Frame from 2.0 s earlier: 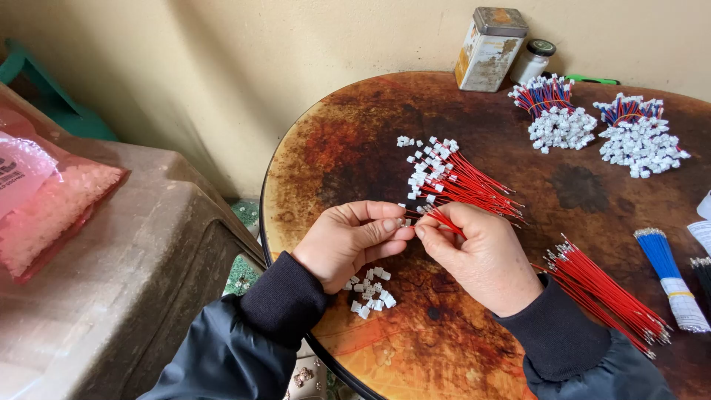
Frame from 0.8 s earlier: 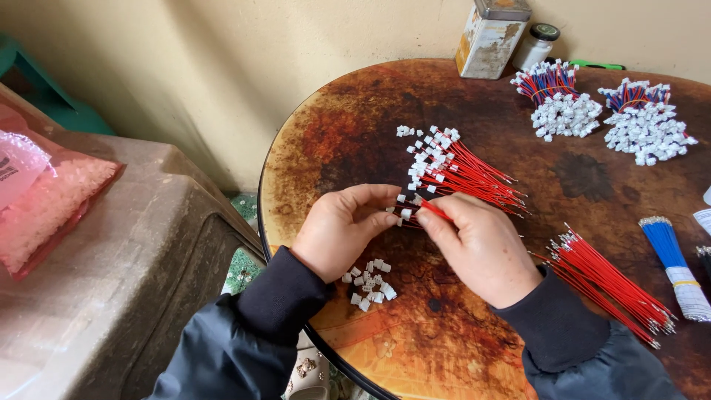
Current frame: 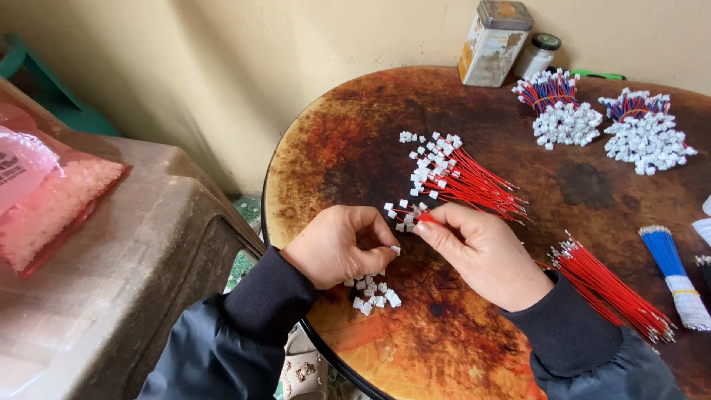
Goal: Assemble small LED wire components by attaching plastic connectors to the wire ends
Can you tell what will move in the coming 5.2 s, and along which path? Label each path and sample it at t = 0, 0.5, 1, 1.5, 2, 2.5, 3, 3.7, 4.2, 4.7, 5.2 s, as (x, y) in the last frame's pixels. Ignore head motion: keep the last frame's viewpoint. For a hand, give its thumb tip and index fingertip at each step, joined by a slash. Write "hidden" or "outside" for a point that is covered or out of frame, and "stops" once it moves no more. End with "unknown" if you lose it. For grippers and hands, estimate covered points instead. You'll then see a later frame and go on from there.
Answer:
small bunch of red wires: (429, 219) (426, 224) (443, 219) (442, 220) (446, 221) (447, 221) (446, 223) (438, 227) (461, 194) (423, 221) (445, 222)
white plastic connector: (396, 250) (407, 222) (400, 219) (397, 217) (393, 213) (399, 219) (401, 221) (406, 224) hidden hidden hidden
left hand: (390, 255)/(394, 245) (408, 230)/(410, 223) (397, 220)/(403, 207) (395, 212)/(398, 211) (388, 207)/(395, 206) (395, 216)/(397, 206) (397, 220)/(396, 208) (407, 224)/(401, 216) (394, 268)/(389, 251) (396, 228)/(394, 218) (407, 226)/(410, 224)
right hand: (425, 219)/(422, 236) (419, 232)/(413, 241) (425, 220)/(421, 227) (424, 218)/(419, 225) (424, 220)/(420, 227) (422, 224)/(422, 228) (423, 226)/(422, 233) (417, 228)/(419, 227) (450, 195)/(441, 193) (426, 222)/(424, 234) (424, 226)/(424, 231)

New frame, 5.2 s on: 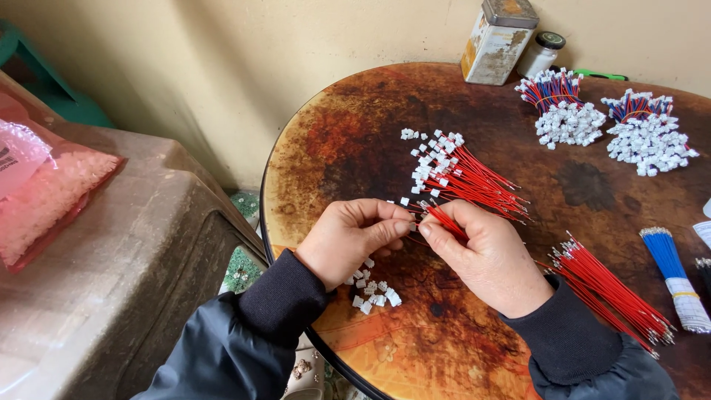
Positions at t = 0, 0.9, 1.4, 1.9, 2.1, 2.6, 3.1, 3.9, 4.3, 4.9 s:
small bunch of red wires: (447, 221) (450, 224) (440, 228) (453, 206) (457, 200) (433, 211) (425, 222) (448, 227) (447, 227) (450, 219)
white plastic connector: hidden hidden hidden hidden hidden (369, 260) (391, 225) (407, 222) stops
left hand: (408, 225)/(411, 222) (400, 224)/(409, 218) (408, 227)/(414, 223) (383, 258)/(386, 243) (382, 260)/(381, 256) (370, 262)/(386, 260) (377, 230)/(387, 230) (401, 222)/(406, 223) stops
right hand: (425, 225)/(425, 230) (424, 233)/(427, 235) (422, 230)/(427, 230) (446, 208)/(442, 210) (445, 203)/(444, 211) (437, 214)/(433, 221) (429, 225)/(421, 234) (426, 226)/(421, 226) (423, 225)/(420, 224) (430, 215)/(423, 223)

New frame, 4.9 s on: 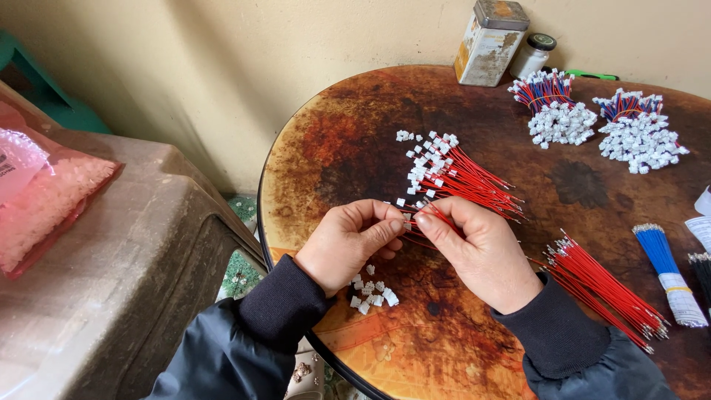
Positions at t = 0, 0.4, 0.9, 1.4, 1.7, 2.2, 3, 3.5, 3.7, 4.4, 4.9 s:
small bunch of red wires: (444, 218) (447, 222) (447, 221) (444, 223) (438, 225) (431, 217) (424, 222) (423, 227) (442, 221) (450, 222) (446, 227)
left hand: (400, 223)/(403, 224) (393, 218)/(403, 213) (397, 225)/(403, 219) (397, 224)/(404, 219) (398, 223)/(406, 218) (400, 226)/(403, 213) (393, 227)/(397, 223) (404, 224)/(407, 225) (403, 223)/(408, 223) (397, 222)/(400, 209) (400, 223)/(398, 210)
right hand: (425, 214)/(418, 222) (422, 223)/(418, 228) (422, 224)/(419, 229) (419, 229)/(420, 234) (418, 228)/(424, 231) (422, 218)/(419, 222) (421, 224)/(415, 236) (418, 227)/(408, 232) (424, 218)/(415, 226) (421, 230)/(421, 236) (422, 229)/(426, 239)

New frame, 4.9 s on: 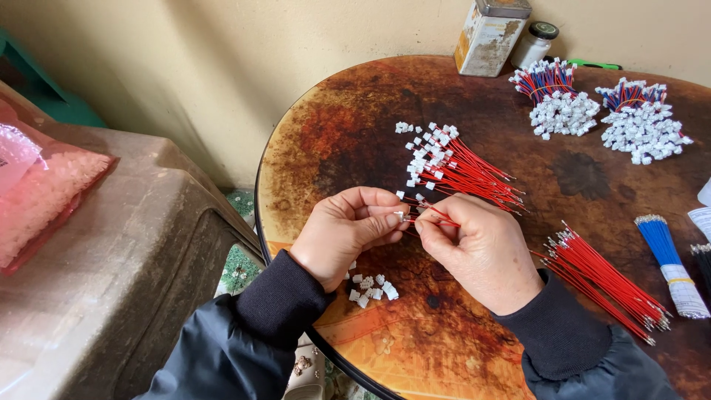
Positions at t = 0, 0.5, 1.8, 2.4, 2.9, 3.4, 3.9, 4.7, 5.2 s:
small bunch of red wires: (446, 219) (447, 218) (452, 192) (425, 212) (430, 218) (442, 221) (442, 224) (445, 223) (438, 226)
left hand: (399, 215)/(397, 202) (399, 216)/(399, 203) (360, 254)/(356, 247) (402, 213)/(401, 211) (406, 217)/(410, 218) (396, 213)/(402, 207) (394, 209)/(400, 208) (395, 211)/(399, 209) (399, 214)/(403, 212)
right hand: (421, 222)/(425, 231) (420, 224)/(424, 231) (442, 196)/(436, 198) (430, 216)/(426, 217) (427, 219)/(419, 221) (425, 222)/(422, 227) (420, 225)/(422, 229) stops

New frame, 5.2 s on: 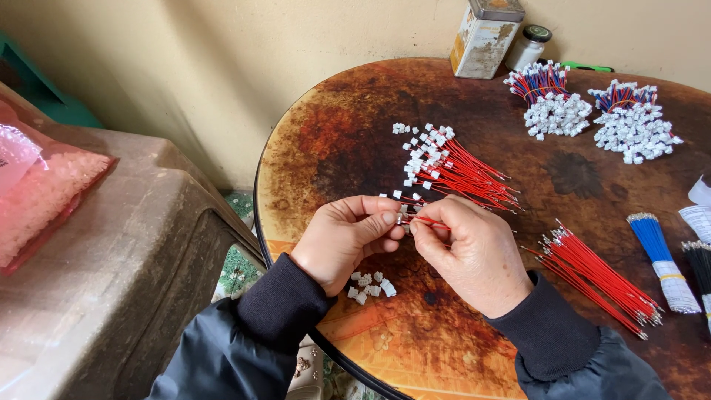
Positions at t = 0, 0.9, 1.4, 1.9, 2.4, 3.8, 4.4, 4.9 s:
small bunch of red wires: (433, 223) (439, 198) (433, 200) (426, 222) (438, 222) (431, 224) (443, 200) (422, 213)
white plastic connector: (355, 276) (355, 276) (363, 227) (402, 221) (402, 220) (407, 221) hidden hidden
white plastic connector: hidden hidden hidden hidden hidden hidden (359, 278) (371, 256)
left hand: (396, 212)/(399, 210) (351, 251)/(354, 227) (365, 224)/(369, 218) (402, 221)/(403, 221) (404, 217)/(405, 216) (404, 218)/(407, 215) (363, 277)/(368, 259) (372, 260)/(372, 250)
right hand: (414, 220)/(417, 224) (435, 203)/(433, 203) (433, 207)/(426, 212) (422, 221)/(415, 219) (422, 220)/(414, 212) (417, 225)/(420, 225) (437, 202)/(429, 197) (423, 216)/(417, 221)

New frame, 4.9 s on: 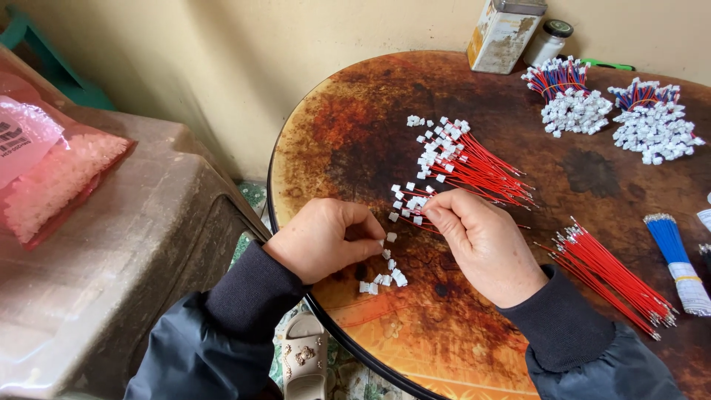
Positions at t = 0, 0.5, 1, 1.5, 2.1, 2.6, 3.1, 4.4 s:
small bunch of red wires: (433, 202) (421, 221) (424, 220) (425, 218) (426, 219) (426, 220) (427, 220) hidden
white plastic connector: (381, 243) (394, 214) (402, 214) (403, 215) (403, 215) (404, 215) (407, 215) hidden
left hand: (381, 248)/(382, 238) (399, 222)/(401, 208) (399, 214)/(403, 201) (400, 216)/(401, 201) (399, 216)/(400, 202) (400, 216)/(401, 202) (405, 215)/(401, 204) (398, 227)/(395, 226)
right hand: (435, 205)/(428, 210) (424, 219)/(423, 221) (423, 219)/(425, 222) (425, 214)/(427, 223) (424, 216)/(428, 221) (425, 216)/(431, 226) (424, 218)/(430, 231) (592, 267)/(596, 258)

